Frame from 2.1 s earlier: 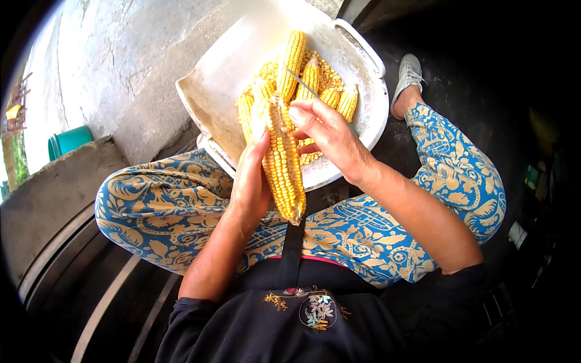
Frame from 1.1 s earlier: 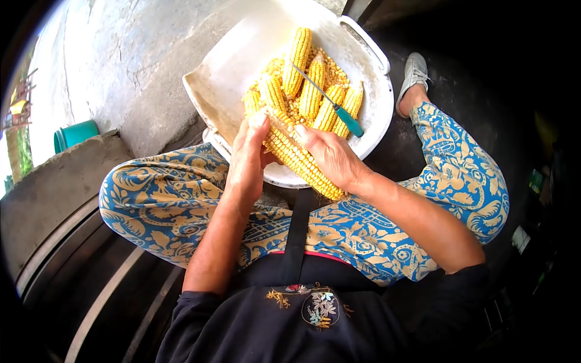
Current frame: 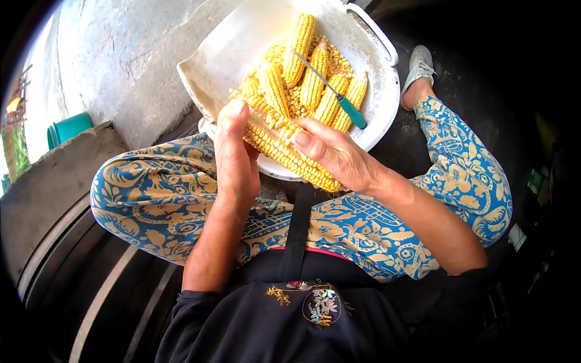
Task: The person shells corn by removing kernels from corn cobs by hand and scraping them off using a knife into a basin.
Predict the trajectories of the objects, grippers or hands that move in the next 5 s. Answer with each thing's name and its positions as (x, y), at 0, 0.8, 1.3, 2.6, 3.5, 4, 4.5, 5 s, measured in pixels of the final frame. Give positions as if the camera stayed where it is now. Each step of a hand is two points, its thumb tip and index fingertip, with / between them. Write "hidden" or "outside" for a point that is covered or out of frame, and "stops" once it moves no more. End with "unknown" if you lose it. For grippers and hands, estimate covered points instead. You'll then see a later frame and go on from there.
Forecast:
partly shelled corn cob: (285, 147) (276, 138) (282, 139) (277, 131) (277, 128) (282, 129) (286, 129) (289, 130)
left hand: (238, 106)/(253, 95) (223, 104)/(242, 95) (225, 106)/(239, 96) (216, 104)/(236, 95) (212, 107)/(234, 98) (223, 106)/(241, 99) (232, 104)/(252, 101) (241, 105)/(259, 101)
right hand: (296, 139)/(290, 132) (294, 153)/(295, 125) (307, 132)/(298, 142) (306, 151)/(308, 127) (327, 134)/(307, 121) (322, 121)/(319, 133) (309, 141)/(314, 124) (305, 140)/(320, 124)

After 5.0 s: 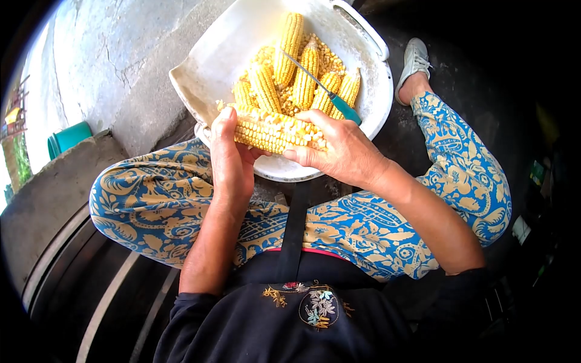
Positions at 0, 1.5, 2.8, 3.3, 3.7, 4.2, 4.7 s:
partly shelled corn cob: (276, 132) (285, 135) (286, 149) (274, 162) (266, 185) (202, 151) (230, 151)
left hand: (227, 110)/(246, 105) (248, 111)/(251, 104) (248, 116)/(253, 106) (228, 117)/(238, 104) (213, 125)/(238, 112) (165, 148)/(183, 88) (215, 165)/(195, 90)
right hand: (291, 143)/(308, 125) (286, 150)/(302, 126) (287, 126)/(292, 133) (250, 149)/(267, 131) (237, 144)/(257, 145) (150, 130)/(206, 112) (199, 101)/(220, 128)

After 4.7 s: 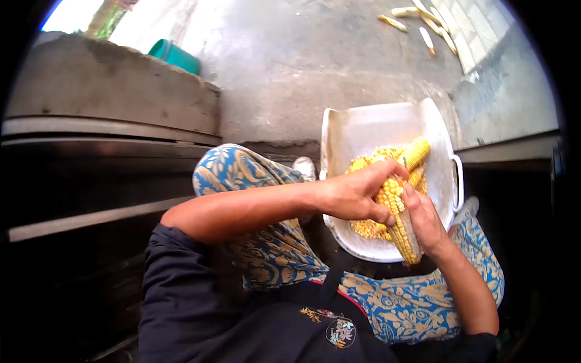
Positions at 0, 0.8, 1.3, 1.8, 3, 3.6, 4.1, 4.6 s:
partly shelled corn cob: (399, 218) (401, 217) (397, 218) (400, 226) (400, 212) (397, 204) (398, 193) (399, 202)
left hand: (390, 220)/(406, 176) (392, 228)/(402, 185) (389, 227)/(399, 186) (401, 230)/(400, 198) (399, 181)/(398, 185) (403, 179)/(394, 173) (395, 167)/(391, 163) (390, 163)/(386, 163)
right hand: (409, 186)/(385, 197) (401, 198)/(388, 192) (411, 191)/(389, 193) (401, 193)/(394, 195) (412, 196)/(406, 191) (406, 198)/(400, 198) (408, 205)/(406, 199) (425, 183)/(404, 205)

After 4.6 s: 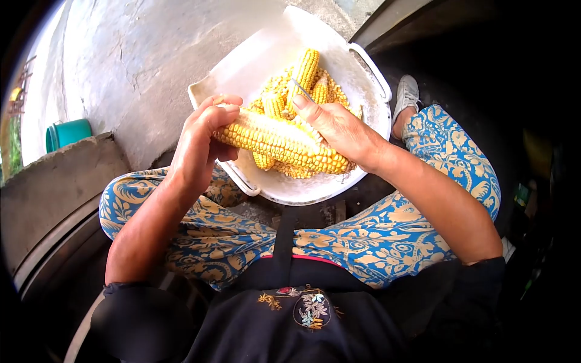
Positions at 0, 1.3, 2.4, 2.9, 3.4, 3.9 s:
partly shelled corn cob: (280, 141) (273, 132) (264, 117) (272, 124) (275, 138) (275, 144)
left hand: (229, 109)/(240, 107) (213, 106)/(226, 104) (195, 95)/(210, 92) (208, 96)/(222, 96) (232, 105)/(241, 110) (253, 109)/(258, 115)
right hand: (297, 98)/(297, 136) (307, 99)/(299, 124) (324, 102)/(318, 115) (316, 94)/(310, 116) (293, 128)/(308, 133) (279, 145)/(295, 136)

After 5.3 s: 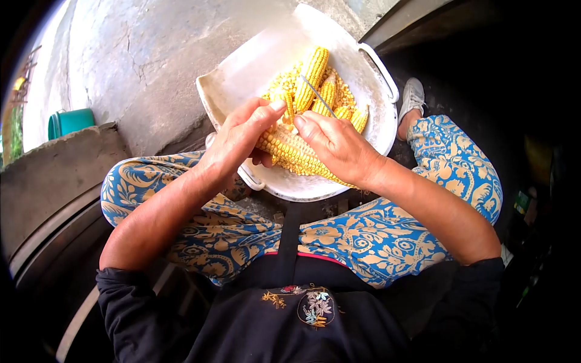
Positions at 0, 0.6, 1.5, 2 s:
left hand: (279, 104)/(281, 118) (277, 115)/(281, 126) (272, 114)/(286, 111) (275, 107)/(285, 113)
right hand: (299, 123)/(299, 131) (299, 132)/(298, 136) (310, 113)/(302, 134) (308, 115)/(299, 135)

